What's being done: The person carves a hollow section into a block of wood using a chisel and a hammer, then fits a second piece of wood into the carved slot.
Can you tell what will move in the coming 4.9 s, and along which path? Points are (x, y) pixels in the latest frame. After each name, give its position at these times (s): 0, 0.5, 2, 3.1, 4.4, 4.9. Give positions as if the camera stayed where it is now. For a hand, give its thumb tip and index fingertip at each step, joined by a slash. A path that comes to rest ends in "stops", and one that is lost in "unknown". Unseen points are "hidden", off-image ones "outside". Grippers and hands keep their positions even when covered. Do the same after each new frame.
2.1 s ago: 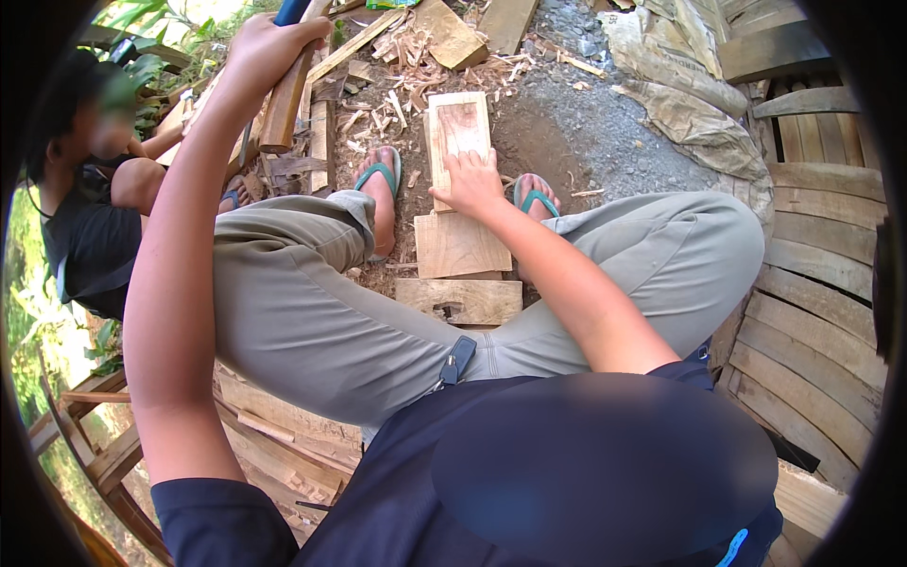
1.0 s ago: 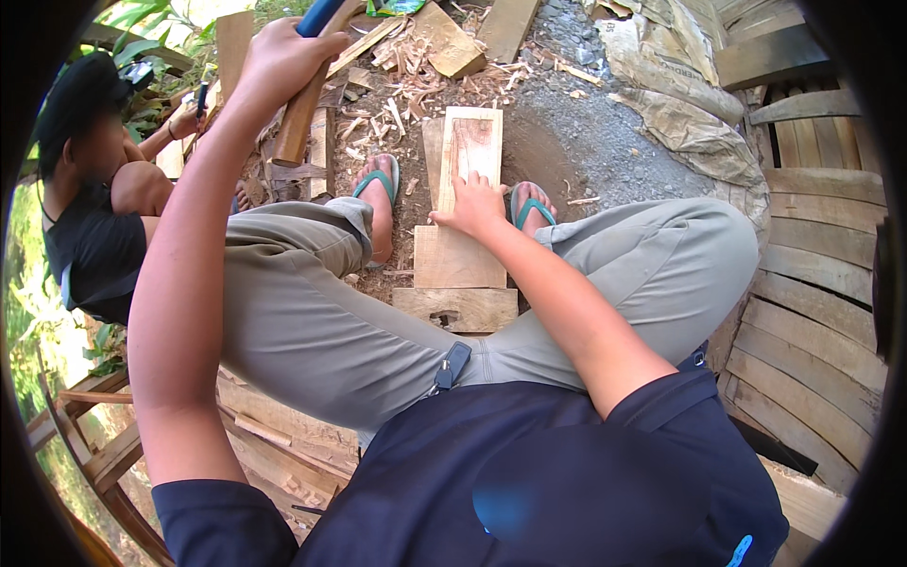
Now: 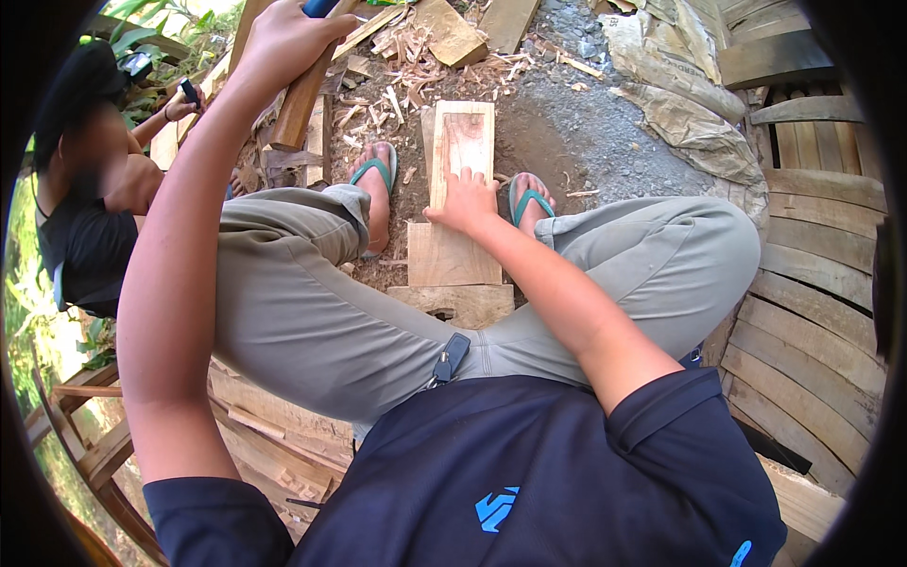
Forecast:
blue-handled chisel: (316, 9) (336, 1) outside outside outside outside
wooden-handled claw hammer: (308, 81) (326, 75) outside (571, 6) (581, 13) (585, 18)
left hand: (351, 24)/(326, 34) (364, 21)/(336, 33) outside outside outside outside
right hand: (429, 215)/(455, 176) (430, 114)/(443, 111) outside (563, 6)/(558, 12) (568, 13)/(565, 23) (570, 15)/(566, 24)

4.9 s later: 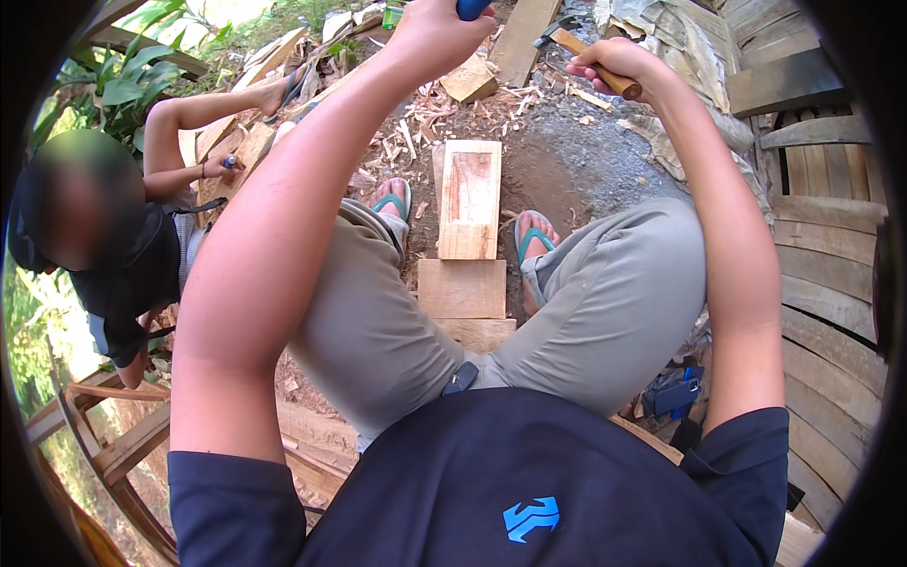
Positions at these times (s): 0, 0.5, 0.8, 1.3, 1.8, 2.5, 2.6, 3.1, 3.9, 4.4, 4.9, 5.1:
blue-handled chisel: (471, 9) (467, 11) (466, 13) (460, 11) (403, 96) (365, 49) (362, 64) (370, 125) (377, 126) (384, 133) (391, 141) (391, 144)
wooden-handled claw hammer: (588, 60) (589, 59) (588, 60) (587, 60) (570, 62) (553, 95) (558, 110) (564, 112) (570, 117) stops
left hand: (491, 17)/(477, 10) (495, 17)/(482, 11) (494, 17)/(481, 12) (482, 14)/(473, 13) (479, 12)/(468, 6) (403, 44)/(386, 39) (385, 81)/(374, 68) (385, 143)/(380, 123) (394, 148)/(380, 131) (395, 154)/(386, 136) (404, 158)/(401, 138) (403, 160)/(403, 139)
right hand: (573, 57)/(570, 66) (573, 59)/(571, 68) (574, 60)/(571, 66) (572, 61)/(570, 70) (563, 80)/(568, 84) (563, 118)/(541, 81) (569, 130)/(544, 94) (578, 134)/(553, 98) (581, 135)/(546, 110) stops

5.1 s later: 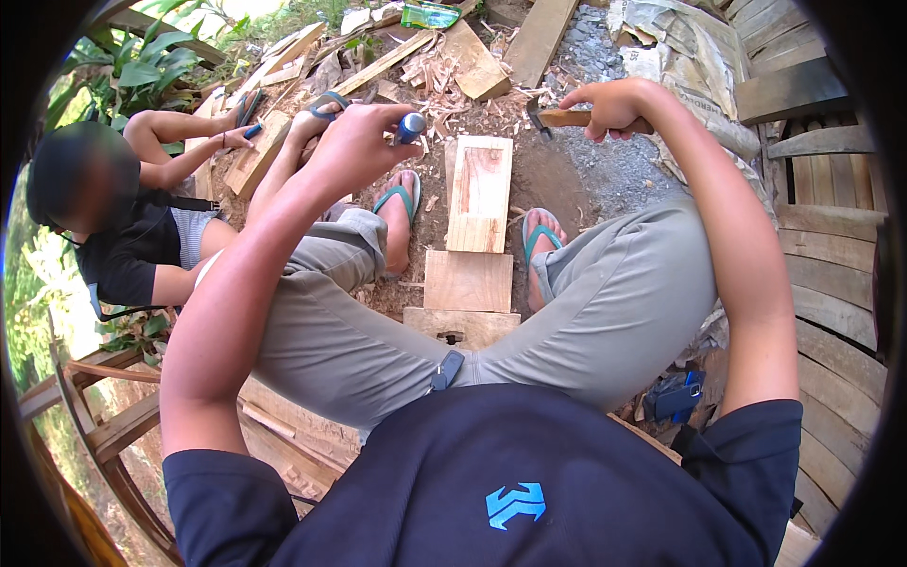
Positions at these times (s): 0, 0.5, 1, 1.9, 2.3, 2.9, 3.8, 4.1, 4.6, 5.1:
blue-handled chisel: (408, 130) (417, 143) (413, 139) outside (412, 63) (436, 117) (470, 99) stops
wooden-handled claw hammer: (584, 118) (572, 126) (570, 114) (574, 111) (574, 122) (548, 98) (544, 111) (540, 76) (541, 48) (520, 66)
left hand: (419, 146)/(420, 127) (424, 162)/(431, 137) (431, 163)/(438, 143) outside (423, 64)/(419, 45) (439, 113)/(428, 93) (485, 102)/(472, 82) (484, 105)/(477, 82) (481, 104)/(477, 92) (487, 106)/(480, 95)
right hand: (597, 136)/(563, 106) (584, 144)/(554, 112) (588, 132)/(560, 96) (596, 137)/(585, 129) (591, 144)/(571, 104) (579, 111)/(539, 75) (598, 126)/(549, 83) (575, 96)/(557, 54) (526, 67)/(533, 41) (540, 94)/(532, 64)

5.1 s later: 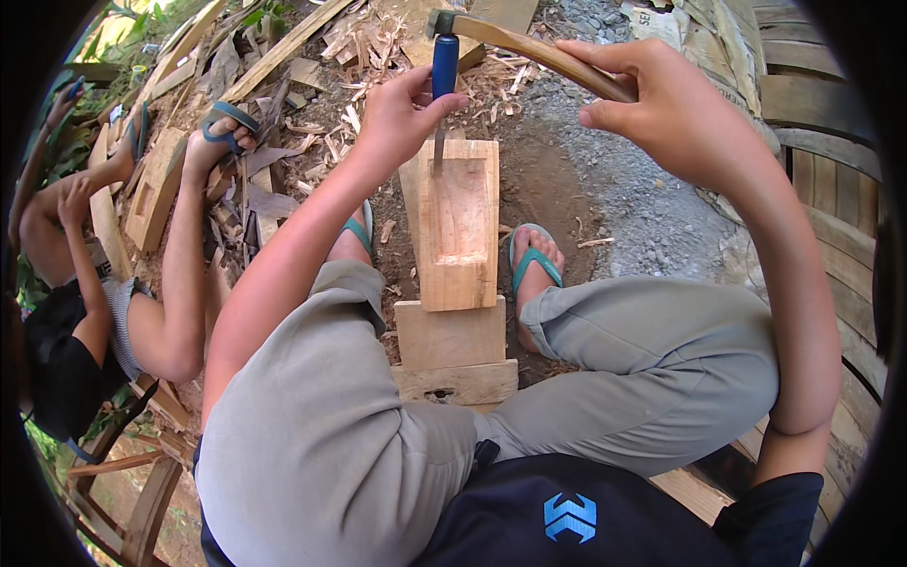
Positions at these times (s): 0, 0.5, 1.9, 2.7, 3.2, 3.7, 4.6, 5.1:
blue-handled chisel: (442, 96) (447, 92) (458, 118) (434, 113) (448, 113) (446, 113) (395, 104) (436, 111)
wooden-handled claw hammer: (546, 54) (591, 38) (659, 74) (750, 203) (713, 210) (599, 110) (663, 120) (640, 119)
left hand: (465, 100)/(450, 80) (470, 95)/(453, 77) (467, 141)/(470, 101) (454, 129)/(442, 84) (467, 131)/(460, 88) (465, 127)/(459, 97) (410, 90)/(395, 65) (457, 123)/(448, 83)
right hand: (585, 116)/(563, 49) (597, 82)/(582, 15) (608, 94)/(602, 45) (609, 112)/(594, 36) (642, 111)/(616, 32) (662, 173)/(625, 98) (655, 134)/(627, 66) (657, 151)/(618, 72)

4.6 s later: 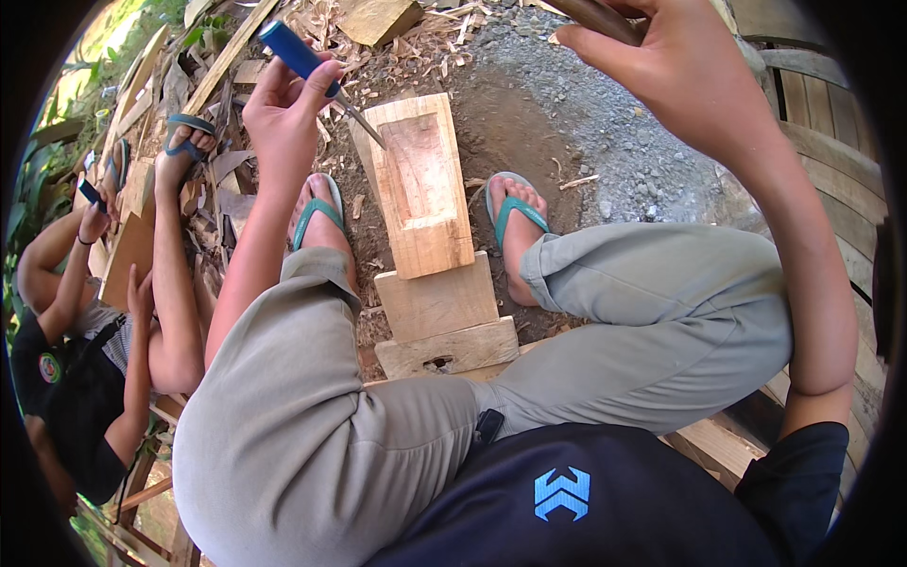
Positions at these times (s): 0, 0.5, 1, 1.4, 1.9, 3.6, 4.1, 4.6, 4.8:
blue-handled chisel: (322, 81) (364, 76) (376, 84) (356, 71) (354, 63) hidden (110, 306) hidden hidden
wooden-handled claw hammer: (588, 14) (555, 16) (470, 37) (475, 13) (564, 13) (441, 148) (481, 165) stops
left hand: (331, 63)/(315, 44) (387, 83)/(370, 46) (395, 89)/(384, 59) (369, 67)/(360, 44) (359, 55)/(353, 26) unknown
right hand: (580, 30)/outside (585, 46)/outside (584, 79)/(513, 5) (572, 67)/(510, 6) (584, 43)/outside (480, 170)/(458, 146) (442, 245)/(432, 226) (451, 262)/(486, 212) (460, 266)/(500, 212)

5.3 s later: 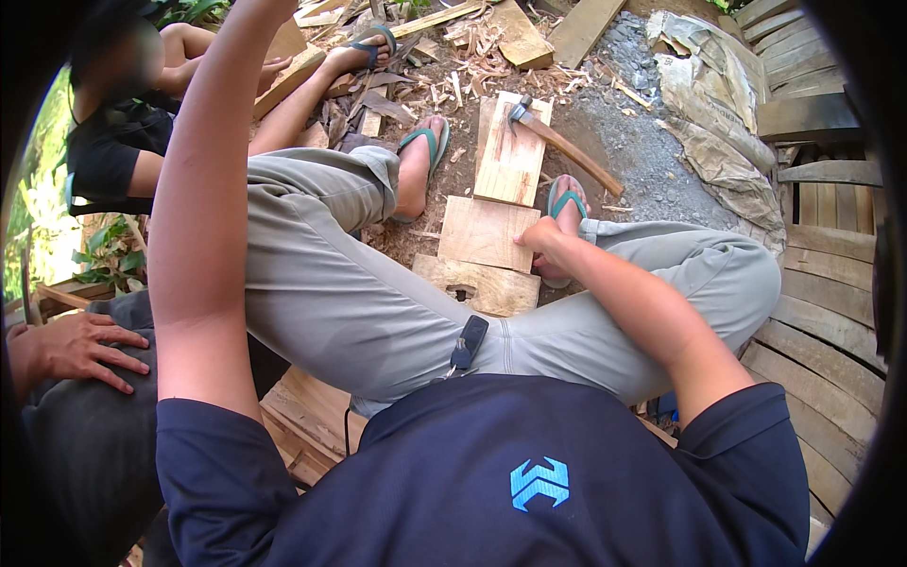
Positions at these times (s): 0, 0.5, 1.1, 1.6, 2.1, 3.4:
thin flat wooden board: (489, 234) (489, 234) (489, 234) (489, 234) (489, 234) (499, 8)
right hand: (512, 238)/(526, 239) (563, 128)/(561, 119) (646, 109)/(637, 104) (529, 222)/(550, 207) (534, 171)/(544, 155) (571, 49)/(564, 30)

